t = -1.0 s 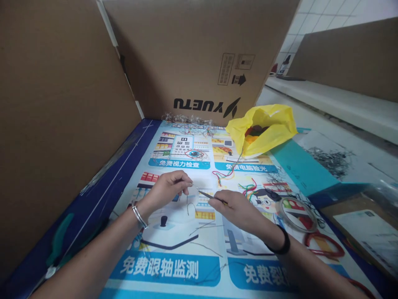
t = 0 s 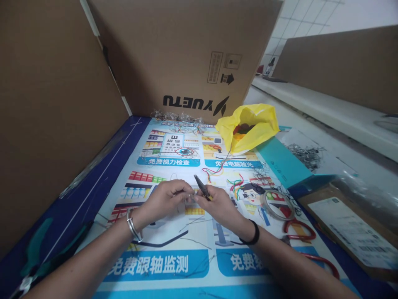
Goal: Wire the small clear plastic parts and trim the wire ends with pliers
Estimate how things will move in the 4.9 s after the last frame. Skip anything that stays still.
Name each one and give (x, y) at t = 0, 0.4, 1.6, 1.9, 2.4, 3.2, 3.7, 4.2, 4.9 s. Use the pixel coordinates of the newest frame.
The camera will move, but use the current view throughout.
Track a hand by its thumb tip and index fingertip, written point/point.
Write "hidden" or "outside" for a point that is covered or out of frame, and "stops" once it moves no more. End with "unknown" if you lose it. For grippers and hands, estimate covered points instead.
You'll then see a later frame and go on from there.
yellow-handled pliers: (204, 189) (205, 192) (199, 204) (200, 205) (201, 205) (198, 205) stops
small clear plastic part with thin wire: (192, 197) (195, 195) (185, 189) (185, 190) (186, 189) (184, 190) (185, 188) stops
left hand: (188, 194)/(193, 198) (195, 190)/(195, 195) (183, 183)/(187, 186) (184, 184)/(188, 187) (185, 185)/(188, 189) (185, 183)/(186, 195) (182, 184)/(187, 188) (183, 186)/(188, 186) (184, 188)/(189, 187)
right hand: (197, 197)/(198, 200) (200, 194)/(201, 196) (200, 196)/(199, 217) (200, 195)/(199, 215) (200, 195)/(200, 214) (198, 198)/(198, 217) (198, 198)/(198, 218) stops

